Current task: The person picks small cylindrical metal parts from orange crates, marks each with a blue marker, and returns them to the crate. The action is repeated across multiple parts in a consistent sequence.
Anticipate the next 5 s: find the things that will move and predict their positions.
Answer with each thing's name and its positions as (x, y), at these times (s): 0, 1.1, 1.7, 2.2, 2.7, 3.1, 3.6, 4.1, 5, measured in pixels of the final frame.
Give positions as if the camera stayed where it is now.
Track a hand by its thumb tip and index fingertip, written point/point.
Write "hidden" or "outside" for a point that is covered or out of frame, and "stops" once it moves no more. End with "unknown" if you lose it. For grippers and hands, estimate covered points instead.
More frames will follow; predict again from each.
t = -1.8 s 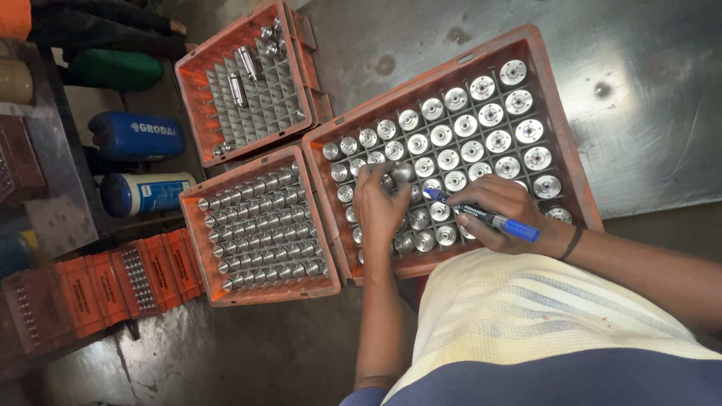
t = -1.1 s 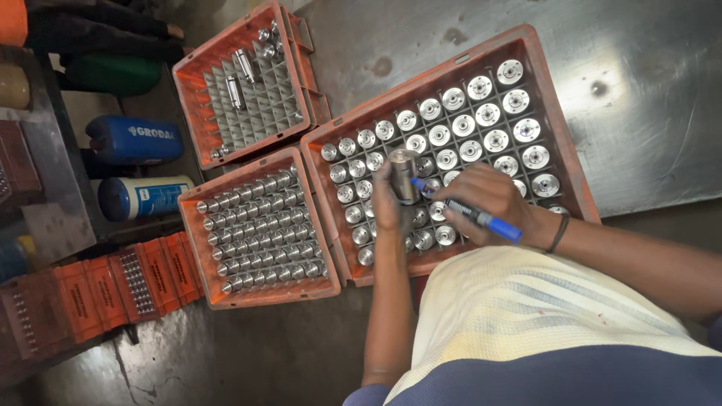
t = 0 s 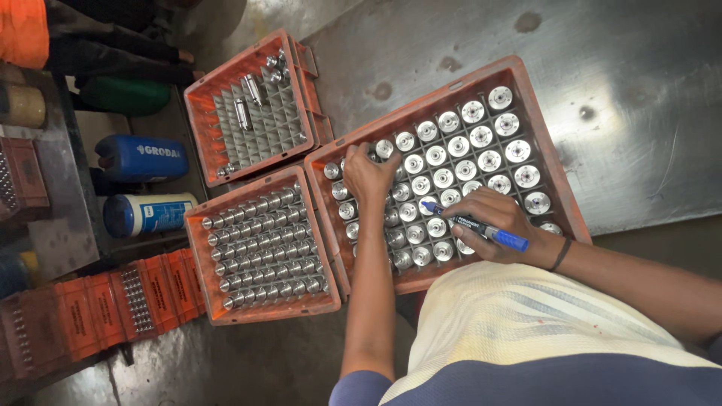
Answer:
blue permanent marker: (476, 227) (464, 232) (475, 213) (459, 206) (471, 206) (474, 199) (474, 196) (457, 198) (465, 203)
cylindrical metal part: (382, 150) (397, 189) (383, 147) stops
cylindrical metal part: (366, 159) (366, 159) (352, 159) (399, 184) (403, 186) (347, 152) (362, 155) stops
cylindrical metal part: hidden hidden hidden hidden (376, 168) (376, 168) (380, 166) (402, 179) (379, 166)
left hand: (396, 159)/(372, 151) (392, 168)/(395, 165) (368, 156)/(348, 147) (380, 160)/(398, 151) (399, 155)/(404, 145) (368, 144)/(343, 126) (393, 168)/(374, 156) (389, 156)/(401, 148) (377, 171)/(367, 164)
right hand: (456, 229)/(450, 217) (446, 234)/(437, 223) (454, 214)/(445, 203) (440, 211)/(432, 196) (449, 208)/(439, 195) (450, 201)/(442, 188) (450, 198)/(441, 186) (438, 201)/(427, 191) (444, 207)/(434, 195)

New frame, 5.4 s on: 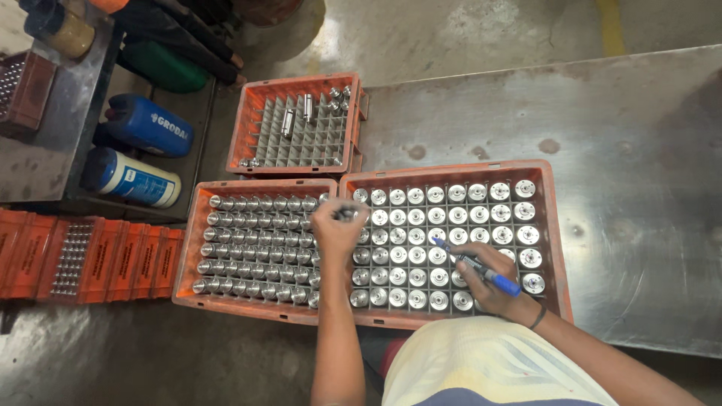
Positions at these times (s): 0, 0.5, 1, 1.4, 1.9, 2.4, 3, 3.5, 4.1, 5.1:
blue permanent marker: (477, 266) (478, 270) (459, 285) (454, 289) (461, 282) (469, 277) (439, 304) (449, 291) stops
cylindrical metal part: (349, 212) (381, 231) (404, 247) (397, 247) (384, 247) hidden hidden hidden hidden hidden
cylindrical metal part: hidden hidden hidden hidden hidden (360, 238) (395, 257) (369, 242) hidden hidden
left hand: (368, 207)/(364, 206) (394, 233)/(381, 218) (388, 223)/(399, 217) (391, 225)/(399, 223) (393, 259)/(374, 246) (374, 237)/(360, 226) (387, 235)/(391, 231) (376, 258)/(362, 238) (326, 244)/(339, 228) (359, 250)/(343, 236)
right hand: (457, 261)/(452, 248) (458, 264)/(454, 253) (441, 283)/(435, 271) (438, 289)/(432, 278) (444, 282)/(440, 268) (451, 277)/(446, 263) (424, 304)/(419, 293) (430, 290)/(425, 275) stops

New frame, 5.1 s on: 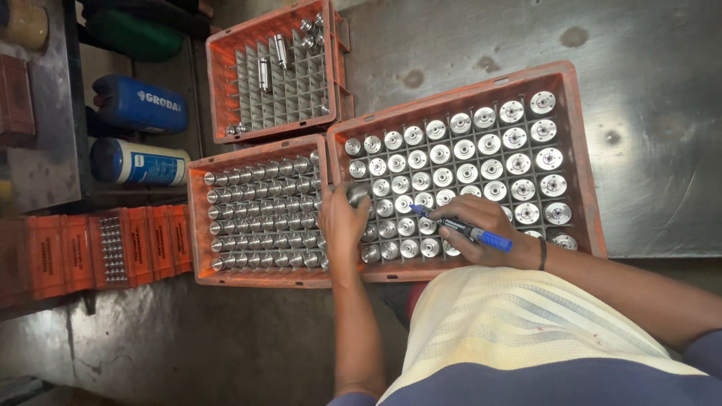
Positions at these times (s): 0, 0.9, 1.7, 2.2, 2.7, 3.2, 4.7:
blue permanent marker: (463, 228) (451, 239) (468, 228) (457, 241) (458, 244) (466, 228) (466, 228)
cylindrical metal part: (358, 169) (397, 198) (356, 171) (357, 171) (358, 171) hidden hidden
cylindrical metal part: (377, 166) (377, 166) (377, 166) (364, 182) (404, 199) (371, 169) hidden
left hand: (367, 196)/(347, 184) (379, 178)/(404, 173) (362, 169)/(349, 158) (346, 171)/(358, 160) (401, 181)/(397, 162) (372, 172)/(358, 158) (379, 161)/(363, 147)
right hand: (443, 229)/(434, 218) (435, 240)/(425, 226) (446, 228)/(439, 217) (442, 241)/(433, 228) (441, 245)/(432, 234) (444, 229)/(438, 216) (444, 230)/(437, 217)

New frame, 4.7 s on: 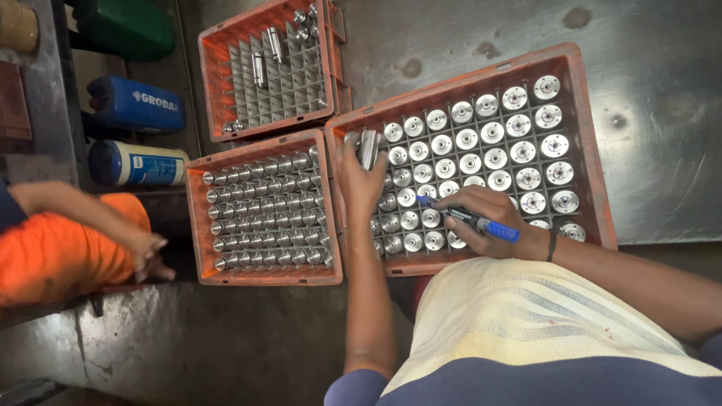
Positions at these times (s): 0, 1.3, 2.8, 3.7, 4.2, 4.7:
blue permanent marker: (470, 219) (462, 157) (475, 220) (621, 207) (636, 225) (574, 243)
cylindrical metal part: hidden hidden hidden (485, 163) (504, 160) (502, 175)
left hand: (380, 153)/(363, 140) (370, 128)/(347, 119) (367, 156)/(334, 139) (487, 164)/(480, 151) (512, 169)/(501, 144) (490, 151)/(508, 159)
right hand: (449, 221)/(441, 209) (461, 159)/(455, 153) (452, 223)/(446, 212) (597, 192)/(592, 177) (613, 211)/(606, 196) (547, 233)/(542, 221)

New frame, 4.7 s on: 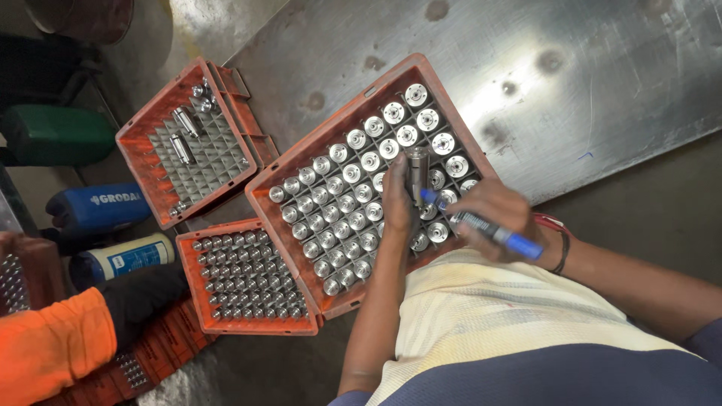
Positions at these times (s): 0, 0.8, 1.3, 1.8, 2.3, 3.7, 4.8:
blue permanent marker: (483, 224) (518, 198) (543, 179) (558, 178) (538, 172) (543, 158) (512, 230)
left hand: (397, 156)/(418, 157) (452, 159)/(426, 150) (223, 245)/(177, 270) (236, 224)/(196, 239) (176, 261)/(132, 295) (333, 219)/(324, 217) (404, 167)/(431, 162)
right hand: (457, 224)/(450, 214) (494, 192)/(489, 178) (522, 171)/(519, 156) (532, 169)/(533, 152) (513, 166)/(512, 148) (519, 153)/(513, 138) (484, 235)/(478, 222)

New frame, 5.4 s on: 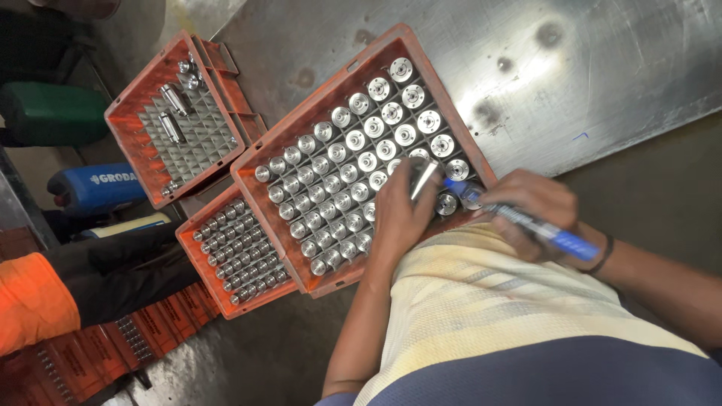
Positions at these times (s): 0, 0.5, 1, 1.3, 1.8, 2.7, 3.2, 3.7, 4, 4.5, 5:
blue permanent marker: (521, 220) (524, 199) (482, 208) (479, 225) (526, 190) (495, 204) (519, 196) (511, 188) (507, 194) (478, 215) (496, 195)
cylindrical metal part: (442, 145) (442, 145) (442, 145) (442, 145) (442, 145) (418, 160) (431, 153) (441, 144) stops
cylindrical metal part: (428, 122) (428, 122) (428, 122) (428, 122) (428, 122) (428, 122) (428, 122) (428, 121) (396, 121) (414, 152) (429, 127)
left hand: (435, 183)/(425, 164) (432, 169)/(404, 157) (394, 145)/(415, 132) (410, 151)/(409, 138) (443, 167)/(424, 145) (404, 142)/(420, 136) (442, 162)/(426, 138) (440, 135)/(412, 126) (389, 120)/(392, 107) (399, 132)/(410, 124) (423, 140)/(396, 122)
right hand: (493, 218)/(485, 201) (498, 192)/(493, 177) (457, 208)/(454, 192) (456, 222)/(450, 207) (499, 181)/(497, 168) (464, 210)/(459, 197) (493, 190)/(488, 176) (489, 181)/(483, 169) (479, 190)/(474, 176) (459, 207)/(454, 195) (472, 190)/(467, 174)

